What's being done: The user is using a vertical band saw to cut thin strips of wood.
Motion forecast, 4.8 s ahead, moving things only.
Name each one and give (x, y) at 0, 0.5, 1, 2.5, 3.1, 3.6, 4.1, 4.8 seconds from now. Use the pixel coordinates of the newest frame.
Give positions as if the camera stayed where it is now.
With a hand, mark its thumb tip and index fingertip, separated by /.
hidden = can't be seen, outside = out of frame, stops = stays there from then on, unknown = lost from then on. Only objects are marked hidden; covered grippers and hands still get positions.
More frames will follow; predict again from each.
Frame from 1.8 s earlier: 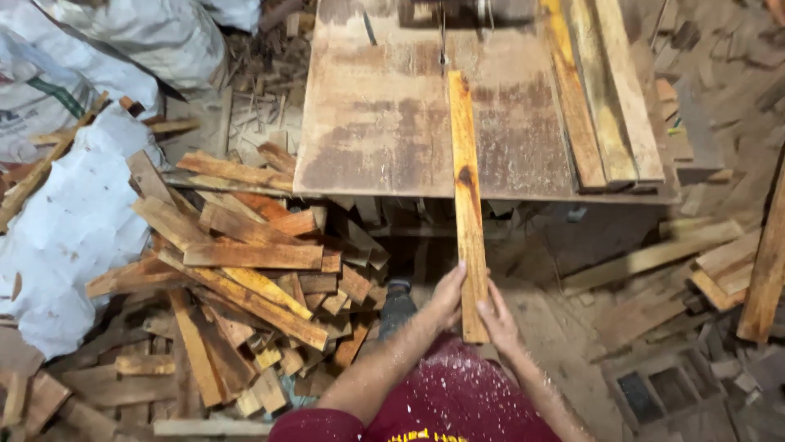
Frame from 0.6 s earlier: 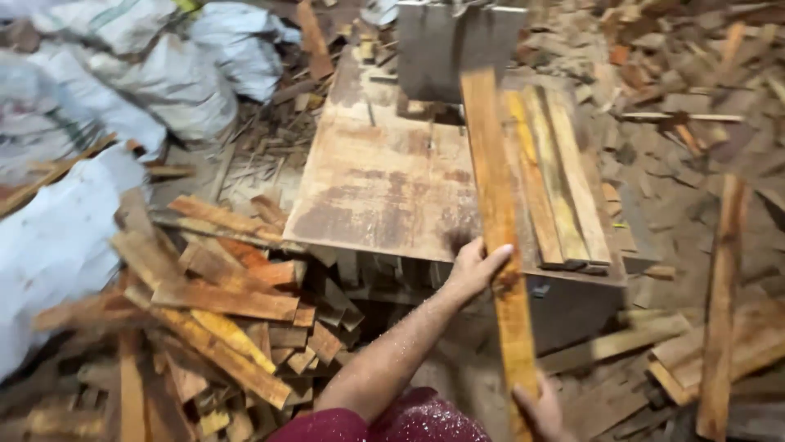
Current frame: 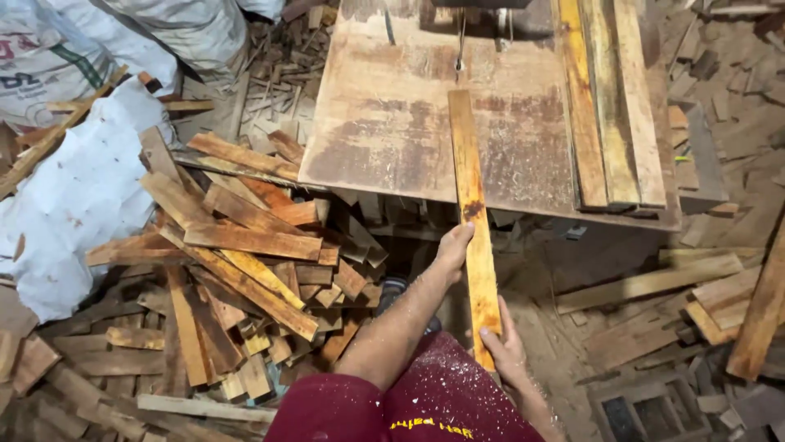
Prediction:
yellow wood strip with dark knot: (473, 223) (469, 217) (467, 192) (466, 111) (465, 82) (473, 121) (474, 258) (357, 269)
left hand: (472, 225)/(482, 231) (469, 215)/(477, 220) (466, 192)/(475, 200) (467, 110)/(476, 120) (466, 109)/(472, 118) (451, 185)/(461, 192) (460, 271)/(470, 275) (379, 287)/(382, 280)
right hand: (483, 332)/(497, 301) (479, 310)/(490, 284) (473, 280)/(485, 258) (473, 175)/(483, 163) (467, 134)/(478, 122) (476, 190)/(485, 179) (490, 368)/(501, 340) unknown

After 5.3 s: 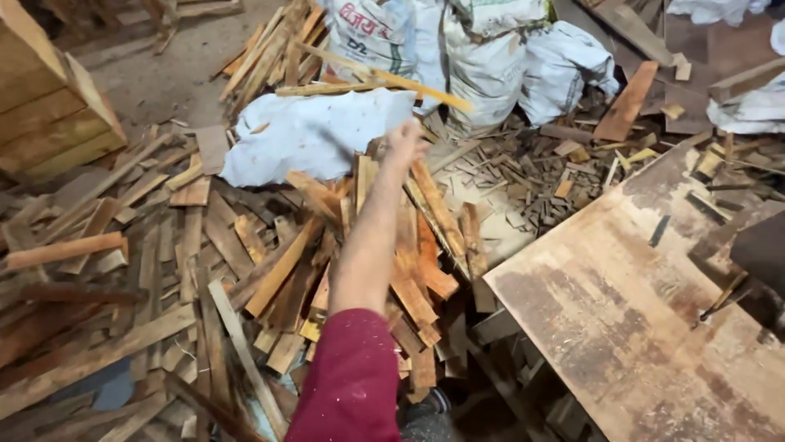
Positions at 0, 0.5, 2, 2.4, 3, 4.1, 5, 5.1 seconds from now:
yellow-orange wood strip: outside outside outside outside outside (654, 427) (706, 375) (713, 374)
left hand: (416, 123)/(419, 125) (494, 397)/(488, 407) outside outside outside outside (753, 371)/(738, 374) (759, 365)/(744, 370)

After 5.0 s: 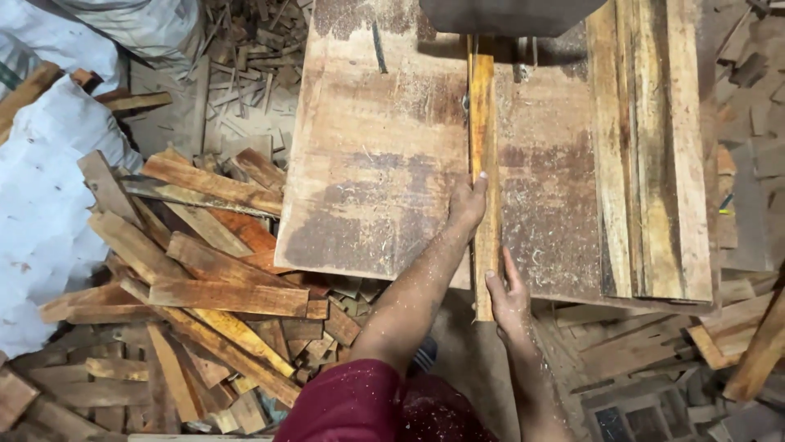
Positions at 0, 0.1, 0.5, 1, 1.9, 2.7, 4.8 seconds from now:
yellow-orange wood strip: (485, 178) (487, 170) (480, 132) (488, 319) (483, 306) (480, 211) outside
left hand: (483, 175)/(482, 180) (485, 165)/(485, 172) (478, 179)/(483, 180) (480, 373)/(491, 379) (482, 361)/(495, 360) (477, 274)/(484, 269) (267, 335)/(267, 336)
right hand: (488, 272)/(503, 248) (489, 259)/(504, 236) (485, 193)/(502, 172) (495, 418)/(505, 386) (489, 392)/(503, 363) (491, 298)/(505, 274) (469, 211)/(481, 183)

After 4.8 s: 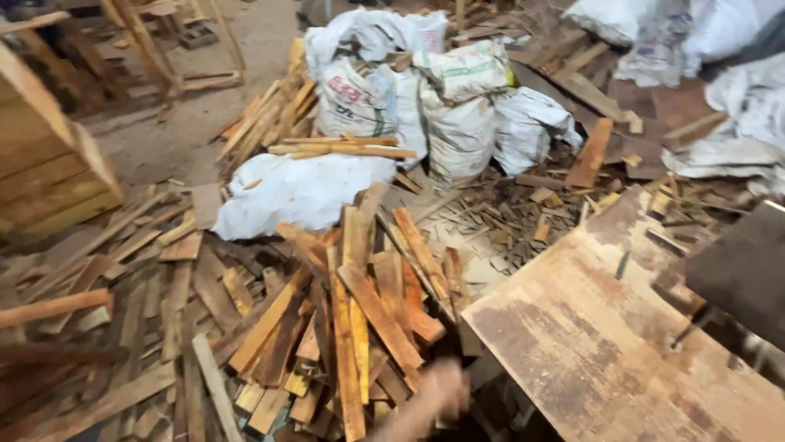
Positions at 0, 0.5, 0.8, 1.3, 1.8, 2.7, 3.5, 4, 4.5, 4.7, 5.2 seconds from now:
left hand: (433, 337)/(435, 337) outside/(501, 438) outside/(497, 430) outside outside outside outside outside outside outside outside
right hand: (694, 403)/(720, 393) outside outside outside outside outside outside outside outside outside outside

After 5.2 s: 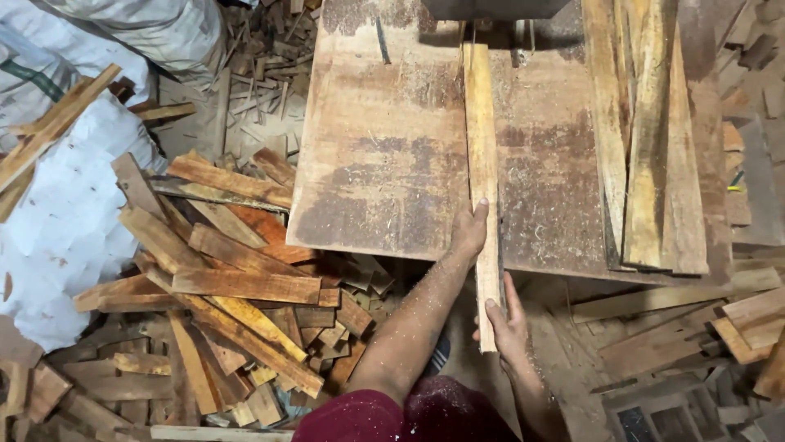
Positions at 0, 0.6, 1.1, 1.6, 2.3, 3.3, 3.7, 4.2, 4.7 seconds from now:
pale wood strip: (483, 196) (481, 144) (485, 123) (484, 289) (481, 270) (474, 187) (470, 149) (472, 182) (472, 129)
left hand: (483, 201)/(485, 206) (483, 147)/(489, 159) (469, 180)/(482, 189) (465, 328)/(479, 333) (481, 315)/(490, 318) (472, 232)/(480, 236) (468, 177)/(475, 185) (468, 258)/(477, 264) (471, 147)/(475, 155)
right hand: (488, 302)/(506, 275) (480, 221)/(499, 199) (485, 170)/(501, 150) (498, 390)/(511, 362) (486, 369)/(500, 339) (480, 277)/(494, 248) (476, 218)/(489, 192) (483, 303)/(491, 278) (477, 185)/(491, 161)

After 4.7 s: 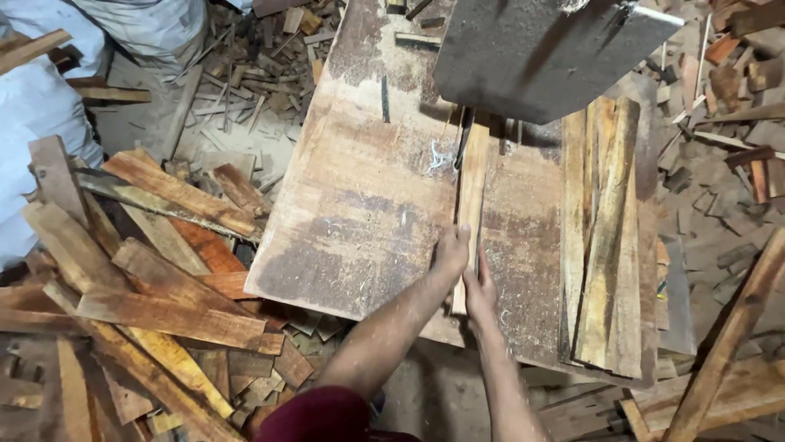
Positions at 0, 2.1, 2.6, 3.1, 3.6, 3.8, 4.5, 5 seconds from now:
pale wood strip: (470, 209) outside hidden hidden hidden hidden hidden hidden
yellowish wood strip with dark bark edge: (607, 231) hidden (581, 235) (567, 288) (461, 398) (431, 392) (402, 341) (408, 326)
left hand: (465, 226)/(465, 232) outside (314, 413)/(313, 394) (366, 439)/(363, 414) outside (439, 433)/(442, 419) (424, 317)/(420, 288) (431, 295)/(427, 265)
right hand: (466, 268)/(482, 246) (567, 410)/(591, 378) (555, 344)/(590, 342) (534, 410)/(563, 408) outside outside outside outside

